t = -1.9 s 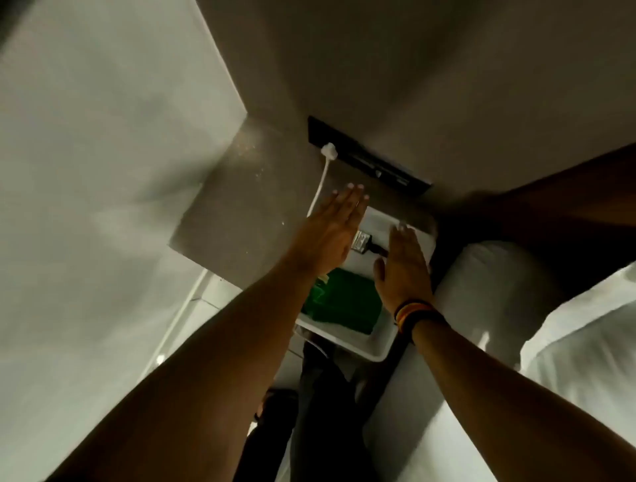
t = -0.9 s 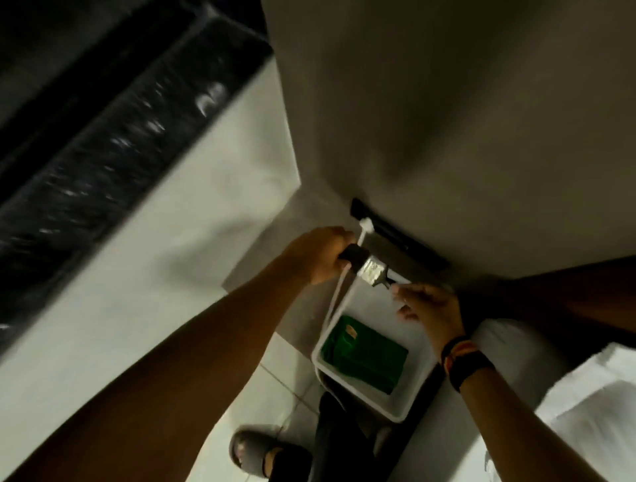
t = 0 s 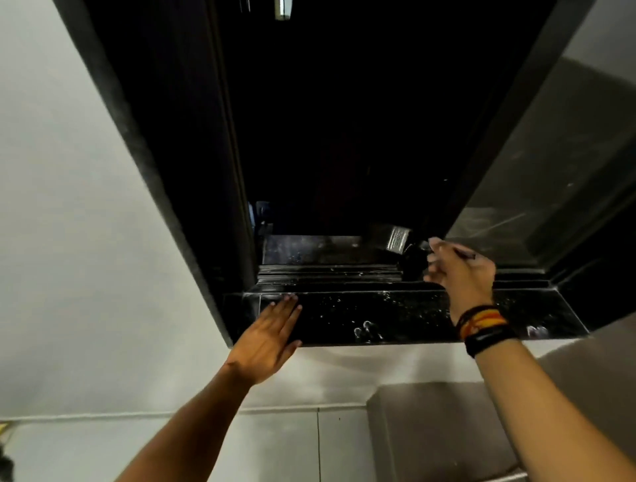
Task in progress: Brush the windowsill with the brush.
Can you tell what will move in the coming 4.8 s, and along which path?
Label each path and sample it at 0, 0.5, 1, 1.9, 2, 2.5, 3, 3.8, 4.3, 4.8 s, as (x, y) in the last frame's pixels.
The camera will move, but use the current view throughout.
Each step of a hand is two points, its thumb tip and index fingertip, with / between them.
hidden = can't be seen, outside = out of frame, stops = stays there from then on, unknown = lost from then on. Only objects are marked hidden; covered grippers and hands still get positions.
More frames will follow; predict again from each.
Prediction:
black paintbrush with metal band: (399, 240) (358, 262) (347, 266) (311, 266) (317, 264) (345, 257) (373, 249) (282, 253) (388, 285) (403, 298)
left hand: (300, 340)/(297, 305) (298, 339)/(272, 299) (299, 340)/(273, 297) (302, 340)/(275, 297) (301, 339)/(274, 296) (301, 339)/(274, 296) (301, 340)/(272, 298) (300, 339)/(272, 294) (314, 325)/(300, 293) (434, 323)/(433, 291)
right hand: (432, 244)/(428, 249) (352, 243)/(365, 258) (341, 252)/(351, 262) (299, 240)/(313, 251) (278, 239)/(280, 255) (299, 224)/(300, 237) (373, 218)/(381, 238) (291, 227)/(291, 235) (425, 281)/(421, 286) (474, 325)/(488, 304)

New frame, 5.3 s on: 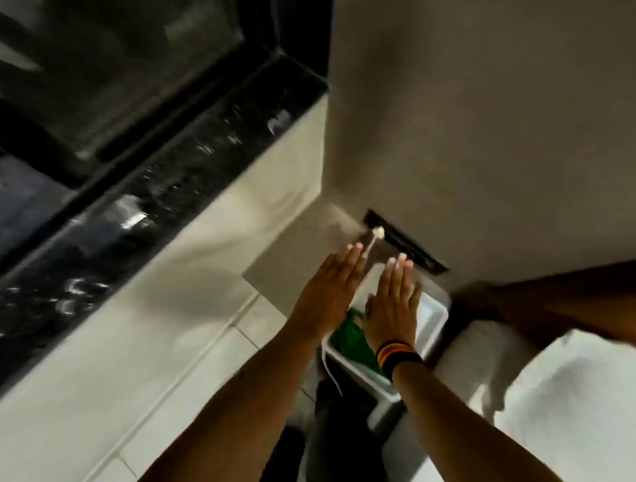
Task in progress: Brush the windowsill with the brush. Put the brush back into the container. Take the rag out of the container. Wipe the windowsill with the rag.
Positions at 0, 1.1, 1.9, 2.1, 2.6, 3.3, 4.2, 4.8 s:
green rag: (353, 340) (371, 299) (25, 259) (19, 248) outside outside (120, 100) (290, 76)
left hand: (349, 291)/(358, 252) (344, 291)/(339, 282) outside outside outside outside (41, 276)/(23, 240) (125, 230)/(98, 203)
right hand: (378, 302)/(397, 264) (388, 297)/(395, 297) outside outside outside outside (150, 63)/(109, 55) (271, 94)/(274, 60)

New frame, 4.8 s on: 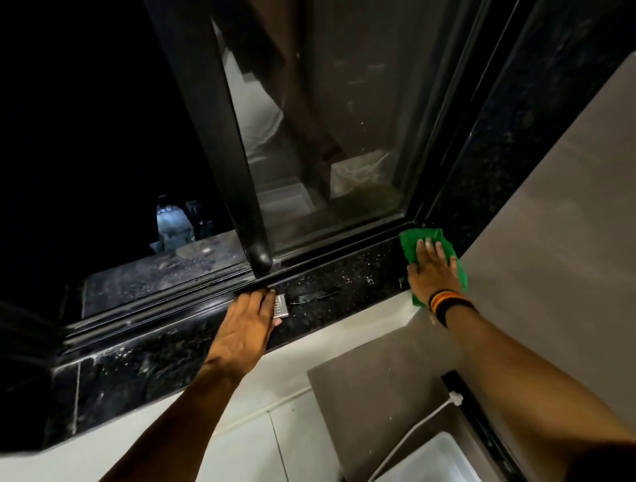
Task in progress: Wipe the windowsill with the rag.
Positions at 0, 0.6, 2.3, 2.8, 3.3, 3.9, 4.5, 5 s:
black paintbrush with metal band: (280, 306) (233, 315) (377, 270) stops
green rag: (433, 260) (397, 269) (243, 339) (241, 334) (106, 400) (106, 407) (113, 388) (112, 400)
left hand: (276, 323)/(268, 295) (232, 329)/(222, 305) (370, 284)/(364, 260) (262, 331)/(254, 302) (128, 393)/(108, 381) (93, 385)/(78, 373) (107, 377)/(64, 379) (110, 386)/(57, 395)
right hand: (412, 264)/(422, 241) (371, 269)/(380, 248) (418, 265)/(420, 261) (295, 323)/(296, 297) stops

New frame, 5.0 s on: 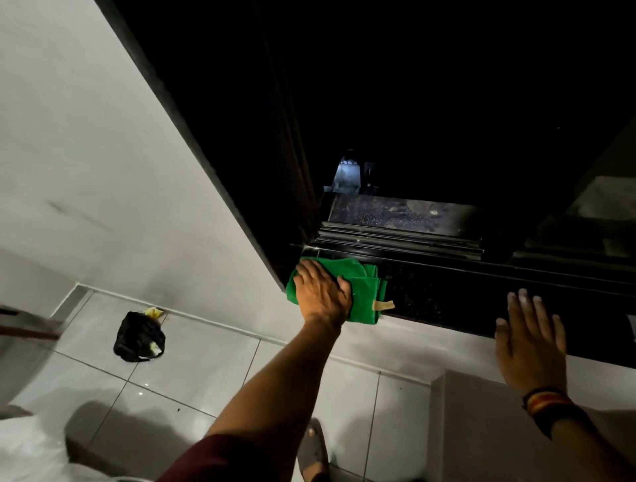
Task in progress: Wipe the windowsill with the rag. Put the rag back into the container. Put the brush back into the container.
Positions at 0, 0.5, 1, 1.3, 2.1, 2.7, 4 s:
green rag: (338, 288) (346, 291) (338, 303) (377, 350) outside outside outside
left hand: (339, 278)/(308, 264) (333, 290)/(310, 281) (300, 306)/(304, 288) (351, 346)/(344, 336) outside outside outside
right hand: (506, 322)/(517, 298) (403, 301)/(413, 279) (340, 306)/(352, 299) (390, 362)/(404, 358) outside outside outside

